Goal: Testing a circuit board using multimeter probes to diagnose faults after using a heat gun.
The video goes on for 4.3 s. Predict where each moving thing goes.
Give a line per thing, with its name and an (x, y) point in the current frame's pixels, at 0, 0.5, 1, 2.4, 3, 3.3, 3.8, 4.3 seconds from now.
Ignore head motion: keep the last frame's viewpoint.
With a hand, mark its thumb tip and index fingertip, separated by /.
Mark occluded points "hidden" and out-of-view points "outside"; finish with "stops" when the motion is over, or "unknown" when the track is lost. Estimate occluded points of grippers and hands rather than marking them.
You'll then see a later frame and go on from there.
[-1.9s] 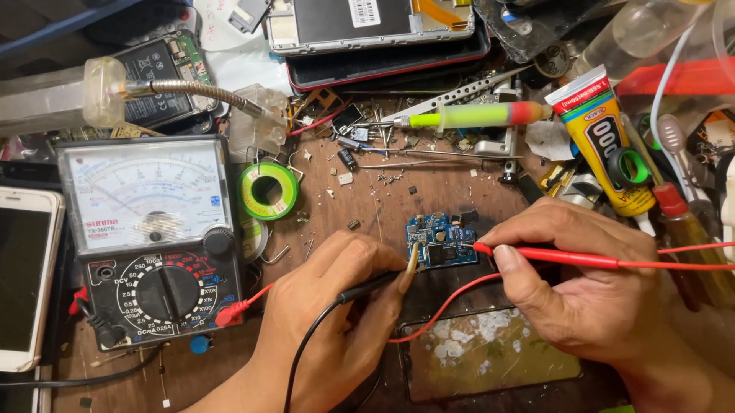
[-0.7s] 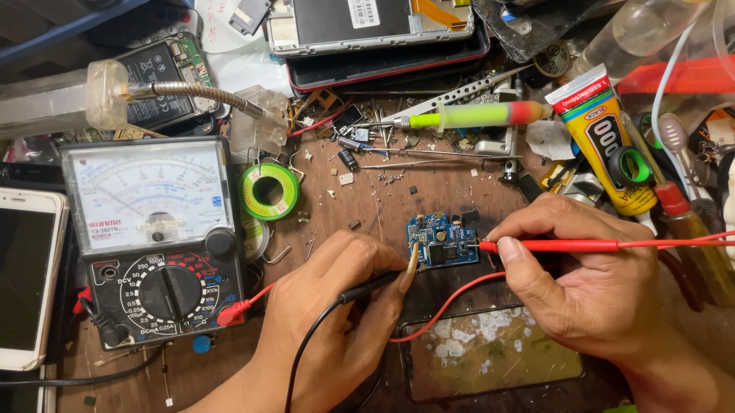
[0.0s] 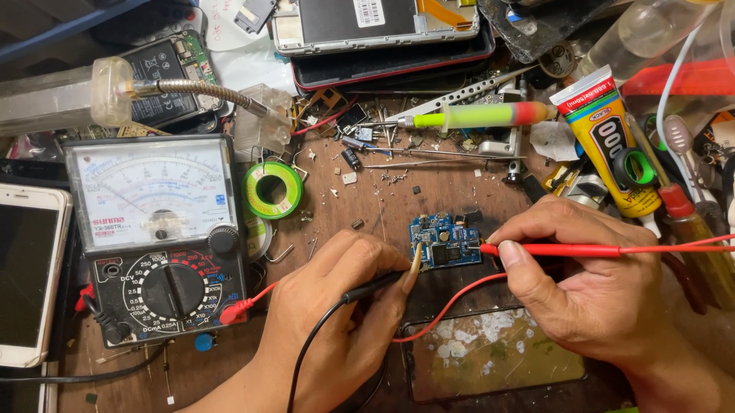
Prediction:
red multimeter probe: (549, 250) (521, 273) (509, 285) (490, 272) (497, 264) stops
right hand: (506, 240)/(495, 246) (475, 263)/(469, 252) (465, 274)/(461, 269) (453, 262)/(444, 252) (458, 252)/(451, 240) (456, 254)/(450, 242) (454, 257)/(445, 245) (456, 253)/(451, 243)

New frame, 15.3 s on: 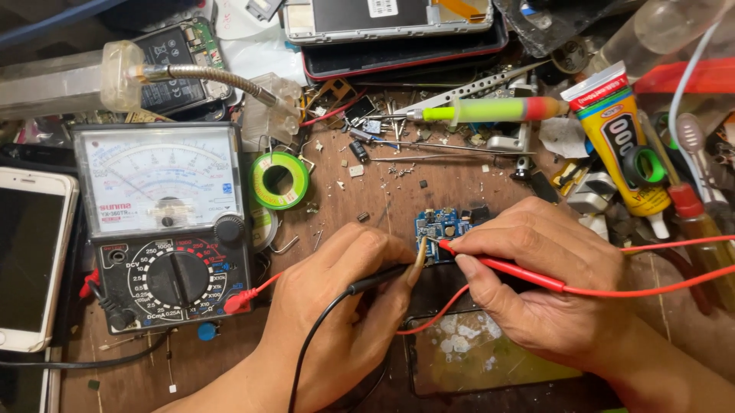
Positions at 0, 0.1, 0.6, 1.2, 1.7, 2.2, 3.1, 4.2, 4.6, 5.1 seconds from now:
red multimeter probe: (501, 265) (499, 268) (506, 271) (521, 270) (525, 258) (515, 258) (507, 273) stops
right hand: (464, 253)/(453, 246) (463, 256)/(453, 247) (471, 261)/(463, 256) (482, 260)/(464, 242) (479, 243)/(469, 235) (469, 243)/(466, 243) (465, 264)/(456, 260) (461, 260)/(453, 258) (455, 264)/(448, 259) (456, 263)/(449, 260)

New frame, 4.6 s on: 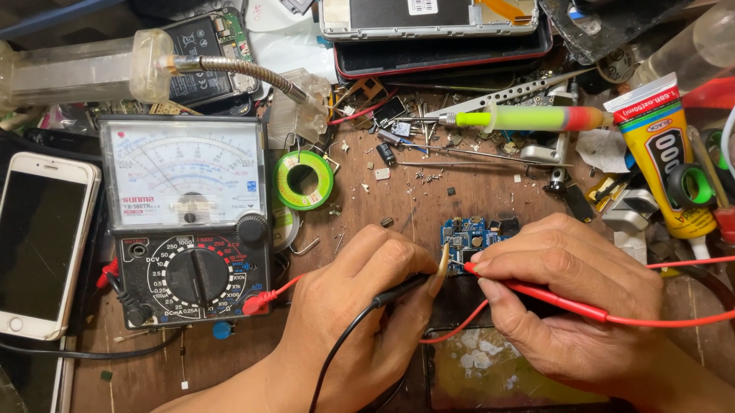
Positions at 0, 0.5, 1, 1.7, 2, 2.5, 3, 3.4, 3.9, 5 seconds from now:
red multimeter probe: (535, 291) (537, 293) (537, 292) (531, 290) (532, 291) (537, 289) (533, 289) (533, 290) (533, 291) (532, 274)
black multimeter probe: (408, 286) (413, 284) (412, 283) (406, 283) (406, 283) (405, 282) (406, 282) (407, 282) (408, 281) (400, 271)
left hand: (432, 274)/(432, 278) (436, 275)/(432, 278) (434, 277)/(426, 277) (431, 274)/(427, 279) (427, 273)/(429, 278) (424, 278)/(427, 280) (426, 275)/(429, 278) (430, 273)/(430, 276) (429, 274)/(430, 277) (426, 257)/(430, 255)
right hand: (485, 278)/(478, 272) (485, 278)/(478, 273) (486, 275)/(475, 267) (479, 272)/(475, 270) (483, 275)/(476, 272) (490, 273)/(483, 268) (484, 270)/(478, 269) (482, 272)/(478, 270) (482, 273)/(477, 272) (486, 259)/(481, 248)

